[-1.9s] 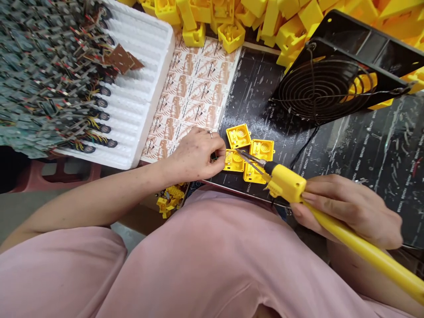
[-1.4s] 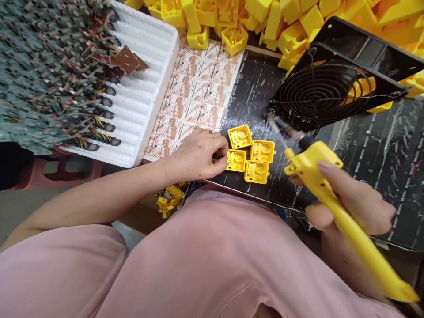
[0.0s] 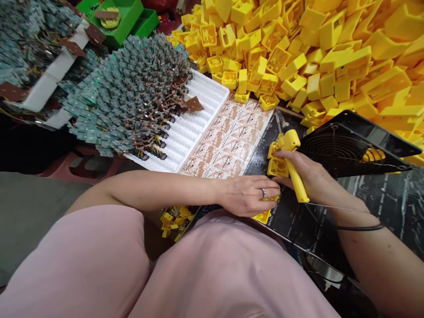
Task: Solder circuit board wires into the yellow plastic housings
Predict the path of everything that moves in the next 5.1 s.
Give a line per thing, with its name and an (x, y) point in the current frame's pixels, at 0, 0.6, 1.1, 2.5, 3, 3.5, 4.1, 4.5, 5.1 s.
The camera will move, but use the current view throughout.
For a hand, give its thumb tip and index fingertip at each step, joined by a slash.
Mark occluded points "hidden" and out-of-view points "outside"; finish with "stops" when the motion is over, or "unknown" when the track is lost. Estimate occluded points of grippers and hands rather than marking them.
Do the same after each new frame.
yellow soldering gun: (290, 155) (324, 191) (315, 196) hidden hidden (325, 243) (332, 245) (327, 242) (317, 236)
yellow plastic housing: (272, 196) (267, 188) stops
left hand: (266, 209)/(272, 204) (200, 97)/(196, 98) (245, 109)/(245, 111) (249, 173)/(252, 174) (256, 181)/(250, 185) (255, 184)/(250, 188) (255, 184)/(250, 188) (257, 183)/(253, 188) (260, 177)/(255, 181)
right hand: (275, 175)/(273, 157) (298, 198)/(297, 190) (285, 205)/(291, 194) unknown

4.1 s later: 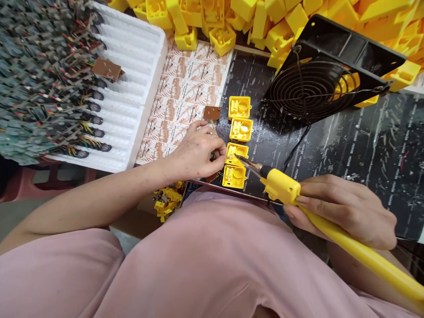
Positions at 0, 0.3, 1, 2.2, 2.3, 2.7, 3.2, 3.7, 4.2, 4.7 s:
yellow soldering gun: (298, 199) (293, 197) (284, 193) (309, 181) (311, 180) (303, 173) (303, 165) (291, 162) (304, 157) (311, 161)
left hand: (221, 154)/(219, 159) (223, 153)/(221, 159) (226, 145)/(224, 151) (214, 121)/(211, 134) unknown

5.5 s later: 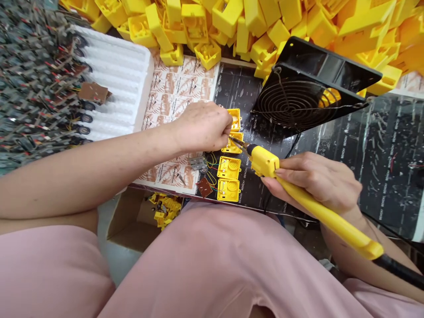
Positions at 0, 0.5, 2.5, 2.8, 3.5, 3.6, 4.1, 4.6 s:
yellow soldering gun: (280, 174) (278, 173) (276, 143) (262, 96) (311, 139) (292, 139) (236, 107) (252, 120)
small wired circuit board: hidden hidden outside (197, 109) (231, 146) (226, 147) hidden hidden
left hand: (221, 136)/(222, 137) (217, 137)/(217, 139) outside/(46, 3) (193, 96)/(207, 102) (236, 127)/(238, 137) (236, 121)/(235, 131) (205, 118)/(209, 119) (218, 124)/(221, 126)
right hand: (264, 180)/(280, 186) (261, 177)/(277, 183) (246, 155)/(238, 146) (216, 141)/(217, 124) (248, 163)/(233, 169) (242, 164)/(229, 169) (235, 120)/(219, 116) unknown

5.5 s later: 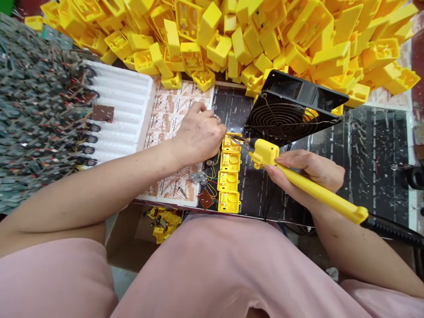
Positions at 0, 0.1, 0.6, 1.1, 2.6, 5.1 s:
yellow soldering gun: (278, 163) (277, 163) (285, 164) (290, 168) (284, 172) hidden
left hand: (219, 134)/(218, 143) (218, 135)/(219, 143) (223, 138)/(224, 142) (222, 137)/(219, 143) (222, 142)/(217, 145) (223, 188)/(234, 158)
right hand: (264, 166)/(277, 170) (261, 166)/(274, 171) (272, 169)/(284, 172) (276, 170)/(292, 146) (267, 177)/(285, 179) unknown

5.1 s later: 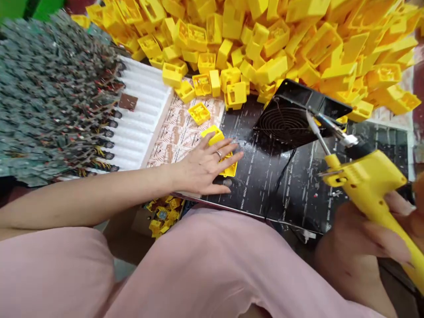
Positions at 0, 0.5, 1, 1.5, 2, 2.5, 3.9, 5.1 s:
yellow soldering gun: hidden (269, 172) (264, 173) (266, 171) (247, 165) (255, 165) (273, 172) (289, 173)
small wired circuit board: (128, 102) (128, 102) (128, 102) (128, 102) (128, 102) (128, 102) (90, 63) (246, 184)
yellow plastic housing: (229, 166) (225, 180) (241, 181) (233, 185) (232, 188) (225, 193) stops
yellow plastic housing: (225, 152) (225, 158) (223, 157) (231, 165) (231, 169) (232, 168) (225, 178) (225, 178)
yellow plastic housing: (212, 135) (213, 150) (210, 151) (206, 152) (217, 141) (209, 137) (223, 158) (223, 158)
left hand: (227, 184)/(240, 157) (216, 161)/(226, 150) (224, 160)/(229, 140) (211, 140)/(216, 136) (224, 133)/(231, 125) (207, 130)/(215, 123) (183, 128)/(184, 108) (231, 177)/(229, 164)

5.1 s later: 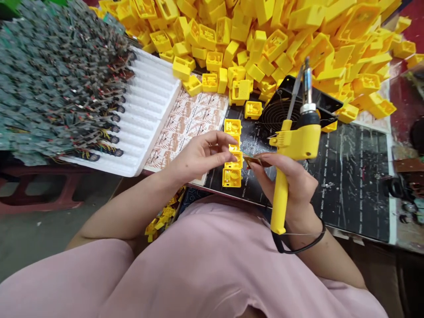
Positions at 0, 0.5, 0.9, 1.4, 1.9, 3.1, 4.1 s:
yellow soldering gun: (293, 150) (308, 152) (288, 158) (272, 151) (267, 155) (287, 194) (275, 196)
small wired circuit board: (253, 162) (259, 157) (247, 161) (228, 158) (209, 159) hidden hidden
left hand: (238, 157)/(235, 148) (242, 162)/(245, 154) (242, 150)/(242, 140) (234, 146)/(230, 150) (220, 163)/(219, 166) (215, 163)/(217, 164) (216, 162)/(216, 164)
right hand: (250, 166)/(258, 160) (254, 163)/(262, 160) (246, 166)/(249, 166) (236, 179)/(246, 161) (233, 174)/(241, 161) (281, 195)/(295, 176) (264, 197)/(270, 201)

